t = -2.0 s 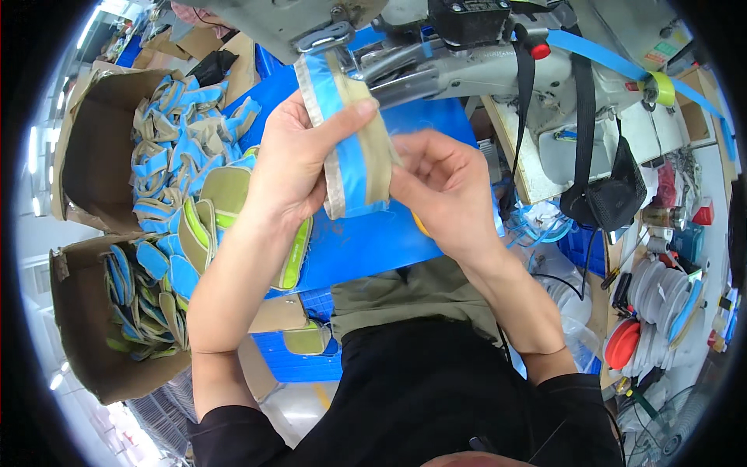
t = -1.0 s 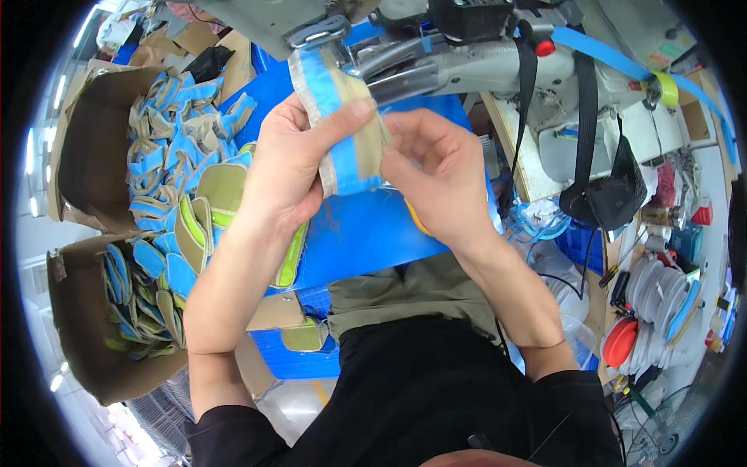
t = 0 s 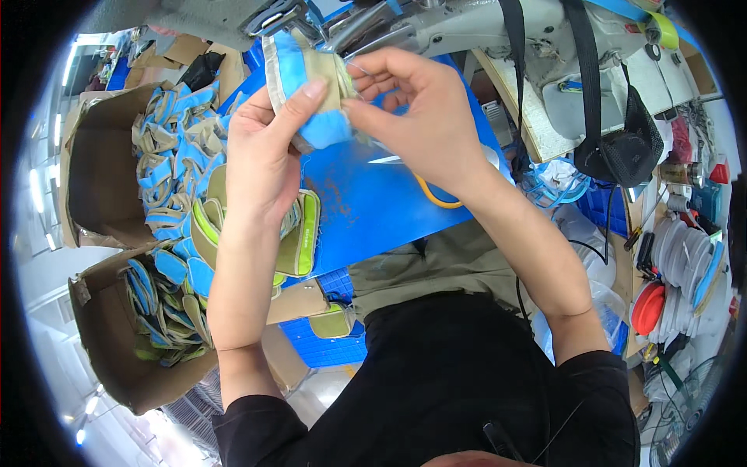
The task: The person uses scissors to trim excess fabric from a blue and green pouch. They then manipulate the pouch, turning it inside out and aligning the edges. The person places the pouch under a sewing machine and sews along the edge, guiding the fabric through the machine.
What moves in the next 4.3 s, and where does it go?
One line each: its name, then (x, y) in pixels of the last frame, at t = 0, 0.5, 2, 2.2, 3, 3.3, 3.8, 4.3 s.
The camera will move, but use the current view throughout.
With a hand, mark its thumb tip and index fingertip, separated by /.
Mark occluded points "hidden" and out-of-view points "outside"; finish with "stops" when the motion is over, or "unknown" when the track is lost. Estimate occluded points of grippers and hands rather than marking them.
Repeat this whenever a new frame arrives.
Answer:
blue and green pouch: (309, 91) (314, 91) (323, 98) (321, 98) (329, 97) (330, 102) (322, 102) (321, 106)
left hand: (315, 84)/(325, 75) (338, 86)/(329, 67) (320, 74)/(318, 59) (319, 78)/(317, 62) (342, 65)/(324, 47) (351, 67)/(329, 47) (295, 85)/(316, 74) (322, 93)/(325, 80)
right hand: (345, 111)/(347, 76) (357, 104)/(356, 83) (352, 103)/(348, 78) (348, 103)/(345, 78) (360, 110)/(353, 84) (364, 112)/(355, 85) (355, 117)/(350, 89) (360, 121)/(358, 99)

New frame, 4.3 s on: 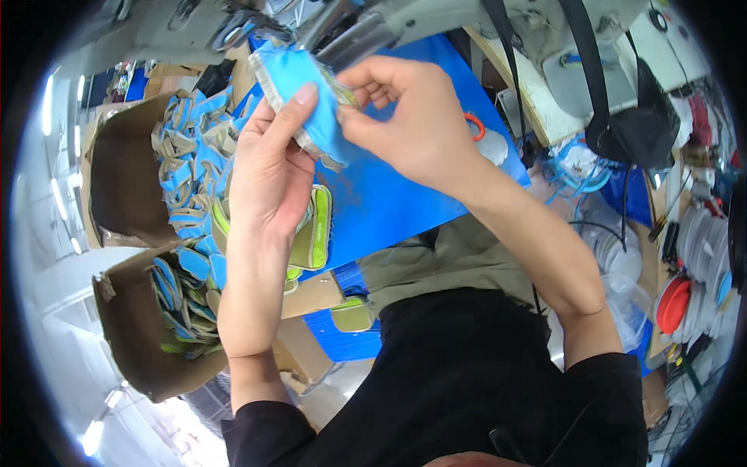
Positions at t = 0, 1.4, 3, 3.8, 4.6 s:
left hand: (302, 91)/(307, 78) (258, 93)/(288, 78) (278, 91)/(299, 74) (302, 89)/(303, 76) (301, 84)/(290, 69)
right hand: (342, 113)/(340, 92) (325, 92)/(327, 78) (348, 106)/(362, 85) (341, 99)/(334, 81) (325, 94)/(332, 75)

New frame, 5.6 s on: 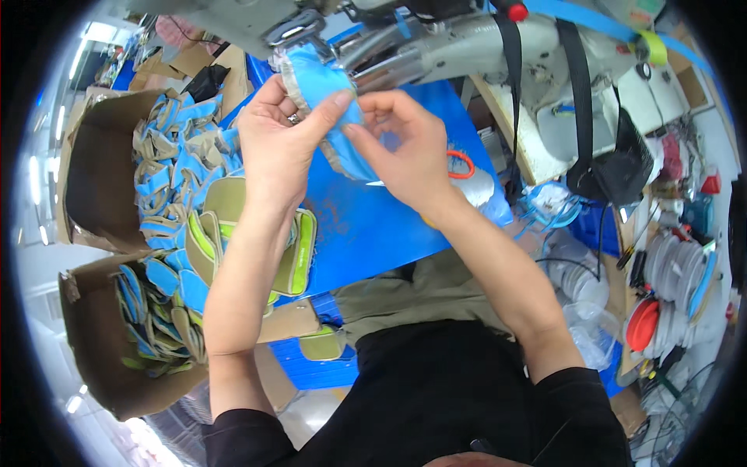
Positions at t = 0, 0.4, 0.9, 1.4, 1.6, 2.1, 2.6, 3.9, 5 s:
blue and green pouch: (329, 111) (341, 138) (342, 138) (345, 141) (348, 143) (351, 140) (351, 133) (327, 104) (324, 82)
left hand: (343, 96)/(325, 76) (338, 82)/(324, 66) (328, 97)/(323, 79) (332, 98)/(321, 79) (351, 98)/(329, 75) (354, 81)/(330, 61) (355, 89)/(328, 63) (358, 75)/(331, 55) (327, 86)/(339, 84)
right hand: (349, 133)/(358, 109) (352, 128)/(352, 109) (352, 136)/(351, 111) (349, 135)/(347, 100) (355, 137)/(352, 103) (359, 118)/(353, 102) (477, 40)/(465, 57) (361, 106)/(356, 91) unknown

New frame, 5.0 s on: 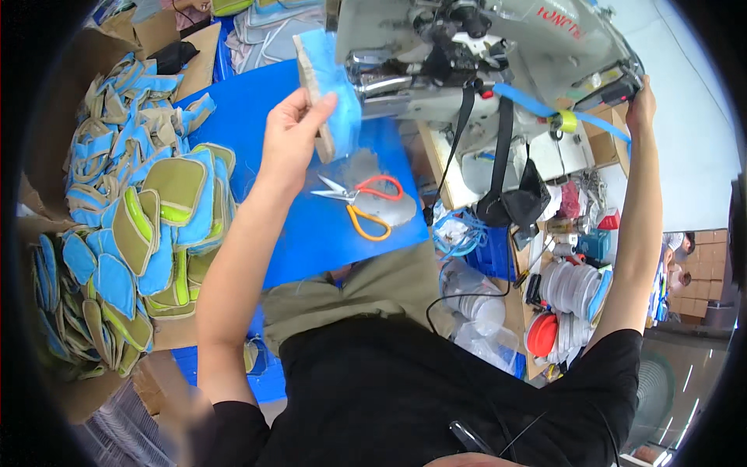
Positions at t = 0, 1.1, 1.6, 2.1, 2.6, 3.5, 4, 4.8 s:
blue and green pouch: (329, 96) (302, 172) (312, 239) (310, 242) (322, 250) (312, 247) (364, 302) (393, 269)
scissors with red and yellow handles: (358, 200) (349, 199) (379, 204) (373, 202) stops
left hand: (333, 100)/(338, 101) (289, 173)/(296, 172) (308, 290)/(302, 285) (335, 252)/(334, 228) (353, 336)/(367, 322) (269, 268)/(252, 253) (300, 287)/(304, 282) (292, 299)/(318, 291)
right hand: (645, 75)/(633, 72) (339, 225)/(352, 180) (381, 221)/(391, 197) (343, 204)/(344, 198) (339, 210)/(347, 197) (344, 222)/(349, 202) (363, 247)/(361, 258) (379, 228)/(367, 245)

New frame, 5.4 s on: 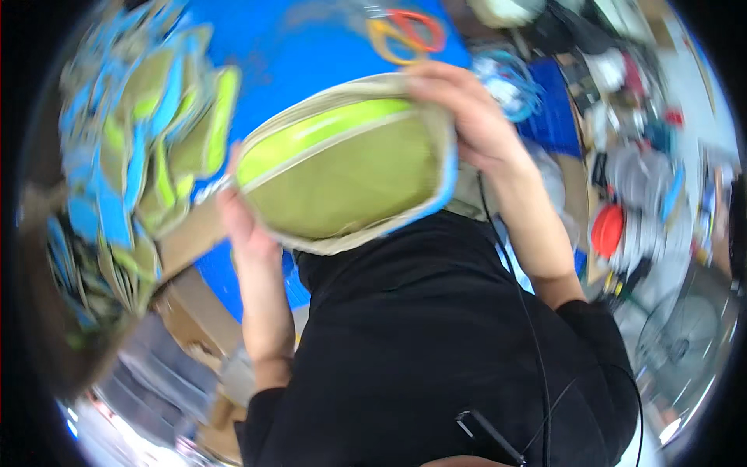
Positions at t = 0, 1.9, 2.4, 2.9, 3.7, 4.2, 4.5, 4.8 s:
blue and green pouch: (344, 163) outside stops
blue and beige zippered fabric loop: hidden hidden hidden (63, 140) (138, 44) (233, 20) (290, 38) (293, 52)

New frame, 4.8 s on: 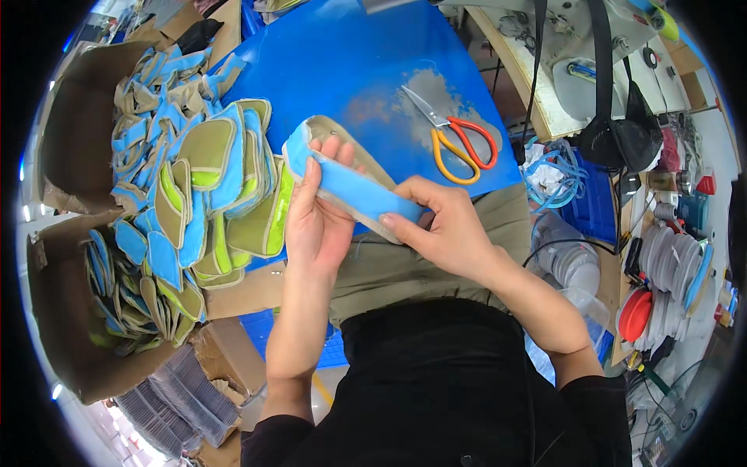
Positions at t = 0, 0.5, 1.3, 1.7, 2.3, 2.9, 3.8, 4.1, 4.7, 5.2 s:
blue and beige zippered fabric loop: (350, 177) (342, 184) (333, 191) (332, 194) (321, 202) (321, 197) (360, 228) (362, 255) (334, 250) (339, 241)
olive panel with lime stripe: (170, 201) (170, 201) (170, 201) (170, 201) (170, 201) (170, 201) (160, 199) (152, 174) (279, 188) (304, 154)
left hand: (305, 164)/(316, 142) (342, 191)/(334, 155) (352, 204)/(341, 171) (337, 199)/(332, 157) (328, 207)/(305, 170) (333, 203)/(322, 170) (147, 216)/(151, 216) (127, 211)/(129, 200) (237, 207)/(217, 192) (321, 210)/(323, 217)
right hand: (388, 220)/(392, 208) (384, 217)/(384, 216) (382, 218)/(387, 220) (376, 214)/(385, 218) (355, 224)/(362, 221) (358, 216)/(365, 221) (402, 276)/(388, 274) (406, 308)/(375, 309) (344, 216)/(343, 201) (368, 210)/(368, 198)

